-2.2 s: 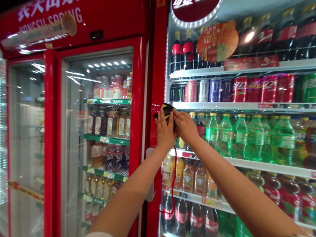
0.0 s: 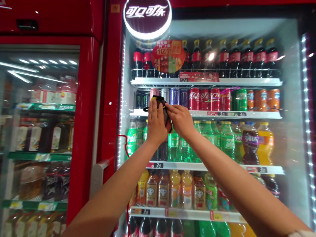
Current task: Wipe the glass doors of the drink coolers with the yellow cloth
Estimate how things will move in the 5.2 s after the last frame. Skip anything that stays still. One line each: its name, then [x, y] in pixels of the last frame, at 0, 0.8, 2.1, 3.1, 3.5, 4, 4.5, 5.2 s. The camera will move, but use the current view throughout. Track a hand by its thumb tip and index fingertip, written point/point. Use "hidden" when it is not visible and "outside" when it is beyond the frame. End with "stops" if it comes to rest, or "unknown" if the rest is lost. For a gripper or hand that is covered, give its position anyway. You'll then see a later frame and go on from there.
yellow and dark gray cloth: [160, 108] [193, 110] [215, 120] [247, 106] [244, 106] [260, 109] [273, 111] [303, 96]
left hand: [168, 119]/[163, 101] [199, 124]/[200, 105] [219, 133]/[223, 115] [251, 122]/[254, 103] [250, 121]/[254, 101] [263, 123]/[274, 102] [277, 125]/[289, 106] [304, 112]/[313, 92]
right hand: [168, 115]/[163, 113] [204, 119]/[194, 120] [225, 129]/[216, 130] [261, 117]/[247, 116] [257, 116]/[244, 115] [268, 119]/[257, 118] [282, 122]/[271, 120] [313, 108]/[303, 108]

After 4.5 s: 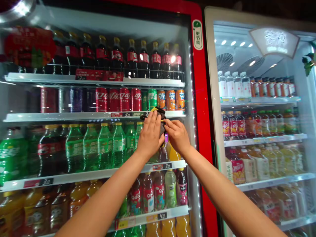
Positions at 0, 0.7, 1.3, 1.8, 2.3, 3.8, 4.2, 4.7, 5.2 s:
yellow and dark gray cloth: [157, 118] [182, 104] [187, 95] [184, 90] [168, 96] [111, 112] [76, 109] [52, 109] [31, 106]
left hand: [162, 133]/[162, 114] [186, 118]/[187, 101] [191, 103]/[193, 89] [185, 102]/[188, 86] [173, 109]/[173, 90] [120, 126]/[114, 107] [88, 122]/[78, 101] [64, 121]/[47, 98] [44, 120]/[31, 97]
right hand: [167, 129]/[160, 127] [190, 115]/[186, 114] [193, 100]/[189, 102] [193, 96]/[187, 102] [179, 103]/[174, 104] [123, 122]/[116, 119] [93, 119]/[86, 115] [69, 117]/[64, 114] [48, 115]/[45, 114]

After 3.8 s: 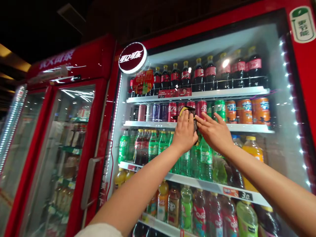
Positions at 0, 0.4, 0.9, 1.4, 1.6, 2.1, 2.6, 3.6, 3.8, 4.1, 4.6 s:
yellow and dark gray cloth: [188, 118] [165, 116] [152, 115] [142, 113] [138, 123] [127, 124] [117, 124] [118, 107] [115, 115] [123, 106] [131, 103]
left hand: [194, 131]/[192, 114] [170, 125]/[169, 109] [156, 124]/[152, 108] [146, 122]/[144, 108] [143, 131]/[137, 118] [133, 131]/[128, 119] [121, 132]/[118, 120] [122, 115]/[119, 104] [120, 122]/[117, 111] [127, 112]/[125, 101] [136, 110]/[133, 99]
right hand: [200, 128]/[192, 125] [175, 123]/[169, 120] [160, 121]/[156, 119] [149, 119]/[147, 118] [146, 129]/[143, 128] [134, 127]/[132, 127] [123, 129]/[122, 129] [122, 111]/[124, 111] [120, 118]/[120, 117] [127, 109]/[128, 109] [137, 107]/[135, 107]

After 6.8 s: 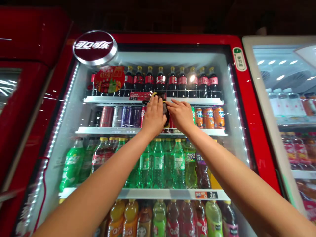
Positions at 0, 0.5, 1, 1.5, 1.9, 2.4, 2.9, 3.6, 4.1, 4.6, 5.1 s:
yellow and dark gray cloth: [160, 105] [176, 109] [188, 109] [211, 101] [212, 100] [228, 107] [240, 105] [241, 108] [225, 85] [213, 84] [205, 87]
left hand: [164, 118]/[162, 100] [178, 122]/[180, 104] [191, 126]/[195, 107] [213, 114]/[218, 96] [213, 111]/[216, 94] [228, 119]/[233, 103] [241, 116]/[241, 100] [239, 106]/[233, 100] [200, 100]/[195, 88] [194, 101]/[190, 89] [182, 107]/[179, 91]
right hand: [170, 112]/[163, 112] [187, 115]/[180, 115] [199, 120]/[190, 118] [222, 109]/[213, 108] [225, 107]/[215, 107] [239, 114]/[229, 116] [252, 113]/[241, 115] [228, 117]/[225, 106] [209, 94]/[208, 83] [199, 89]/[199, 79] [192, 90]/[190, 80]

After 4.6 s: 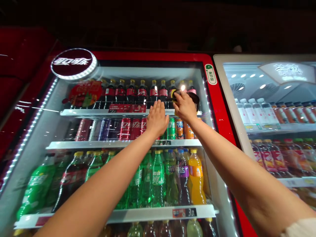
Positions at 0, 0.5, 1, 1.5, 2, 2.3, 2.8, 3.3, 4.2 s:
yellow and dark gray cloth: [187, 99] [179, 102] [166, 103] [159, 107] [152, 110] [136, 115] [121, 114] [112, 116] [95, 123]
left hand: [168, 116]/[165, 104] [158, 122]/[154, 106] [140, 122]/[138, 108] [134, 127]/[132, 112] [127, 125]/[125, 111] [119, 125]/[121, 112] [102, 127]/[102, 112] [90, 130]/[91, 115] [59, 137]/[64, 121]
right hand: [174, 104]/[174, 94] [167, 105]/[166, 95] [156, 108]/[154, 99] [150, 112]/[146, 104] [145, 117]/[139, 109] [125, 121]/[120, 114] [109, 120]/[105, 112] [101, 122]/[99, 112] [86, 127]/[84, 118]

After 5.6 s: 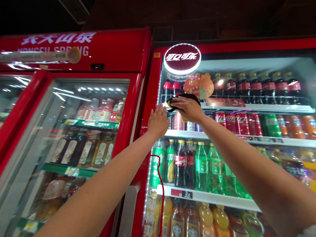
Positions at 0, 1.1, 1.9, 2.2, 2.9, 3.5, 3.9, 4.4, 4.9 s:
yellow and dark gray cloth: [185, 103] [175, 102] [191, 94] [194, 102] [224, 92] [245, 92] [255, 98] [282, 101] [302, 104]
left hand: [169, 119]/[165, 107] [160, 124]/[156, 111] [172, 112]/[168, 98] [178, 113]/[173, 100] [205, 111]/[201, 97] [220, 114]/[216, 99] [236, 114]/[232, 98] [255, 115]/[252, 98] [276, 116]/[268, 100]
right hand: [178, 108]/[170, 104] [167, 107]/[158, 105] [181, 97]/[176, 89] [183, 104]/[176, 97] [214, 93]/[208, 86] [234, 93]/[227, 83] [243, 100]/[233, 90] [267, 104]/[258, 91] [288, 107]/[278, 93]

